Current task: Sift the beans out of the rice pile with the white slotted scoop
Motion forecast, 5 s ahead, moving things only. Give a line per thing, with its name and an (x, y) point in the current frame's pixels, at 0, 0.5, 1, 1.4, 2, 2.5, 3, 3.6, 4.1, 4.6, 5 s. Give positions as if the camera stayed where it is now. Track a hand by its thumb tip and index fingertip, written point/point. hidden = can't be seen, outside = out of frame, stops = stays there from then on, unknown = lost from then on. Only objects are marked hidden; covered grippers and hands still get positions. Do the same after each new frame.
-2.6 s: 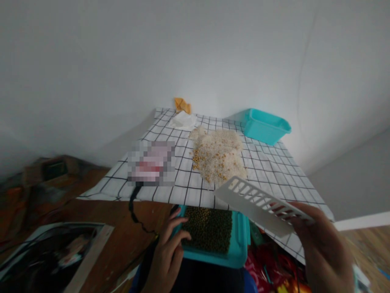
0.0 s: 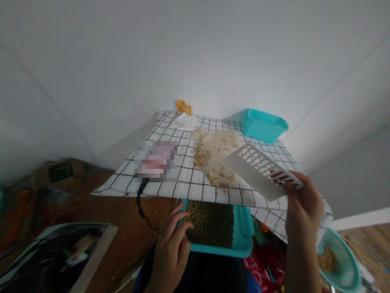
white slotted scoop: (261, 171) (287, 207) (288, 215) (285, 214) (272, 203) (267, 199) (262, 200) (259, 200) (260, 203) (264, 195) (261, 196)
left hand: (181, 234)/(194, 230) (184, 234)/(196, 233) (182, 234)/(195, 233) (182, 233)/(195, 232) (182, 231)/(194, 230) (182, 228)/(194, 227) stops
right hand: (285, 181)/(283, 177) (319, 221)/(315, 213) (324, 230)/(315, 219) (318, 231)/(311, 221) (302, 216)/(296, 207) (294, 212)/(291, 203) (293, 209)/(285, 206) (289, 206)/(282, 203) (289, 209)/(282, 205) (290, 205)/(286, 198) (288, 207)/(284, 200)

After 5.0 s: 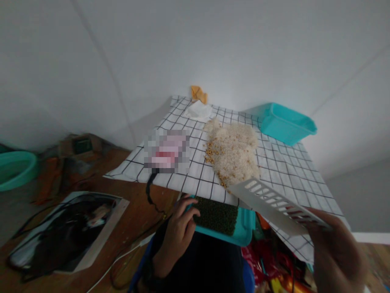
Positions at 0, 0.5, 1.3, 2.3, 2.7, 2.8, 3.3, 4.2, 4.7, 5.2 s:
white slotted scoop: (275, 205) (279, 212) (270, 201) (264, 200) (266, 207) (270, 207) (277, 184) (271, 190) (261, 186) (261, 188)
right hand: (308, 225)/(301, 215) (312, 233)/(308, 222) (301, 219)/(298, 210) (296, 216)/(290, 209) (297, 226)/(292, 216) (304, 228)/(298, 216) (306, 202)/(304, 195) (299, 204)/(296, 199) (287, 197)/(284, 192) (288, 202)/(284, 196)

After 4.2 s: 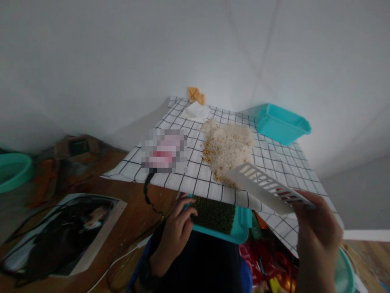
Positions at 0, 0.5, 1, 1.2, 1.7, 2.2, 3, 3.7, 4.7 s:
white slotted scoop: (267, 188) (257, 184) (258, 186) (253, 187) (253, 190) (252, 191) (253, 193) (252, 192) (248, 196)
right hand: (294, 201)/(291, 197) (282, 195)/(280, 190) (283, 200)/(280, 194) (281, 199)/(276, 193) (282, 203)/(275, 198) (281, 202)/(275, 197) (283, 206)/(276, 202) (282, 204)/(274, 200) (277, 208)/(271, 201)

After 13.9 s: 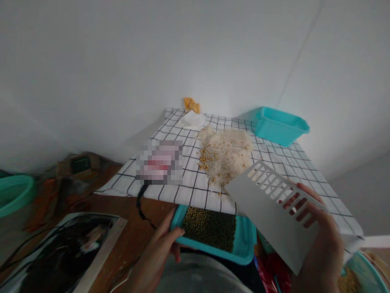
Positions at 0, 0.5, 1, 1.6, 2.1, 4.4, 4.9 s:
white slotted scoop: (275, 210) (269, 212) (268, 214) (267, 216) (264, 215) (238, 181) (240, 164)

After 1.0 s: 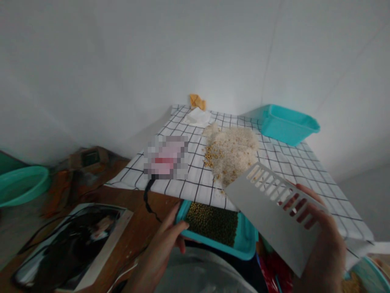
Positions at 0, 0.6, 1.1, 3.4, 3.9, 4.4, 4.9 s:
white slotted scoop: (274, 212) (273, 214) (270, 213) (244, 179) (246, 161) (256, 159) (248, 164)

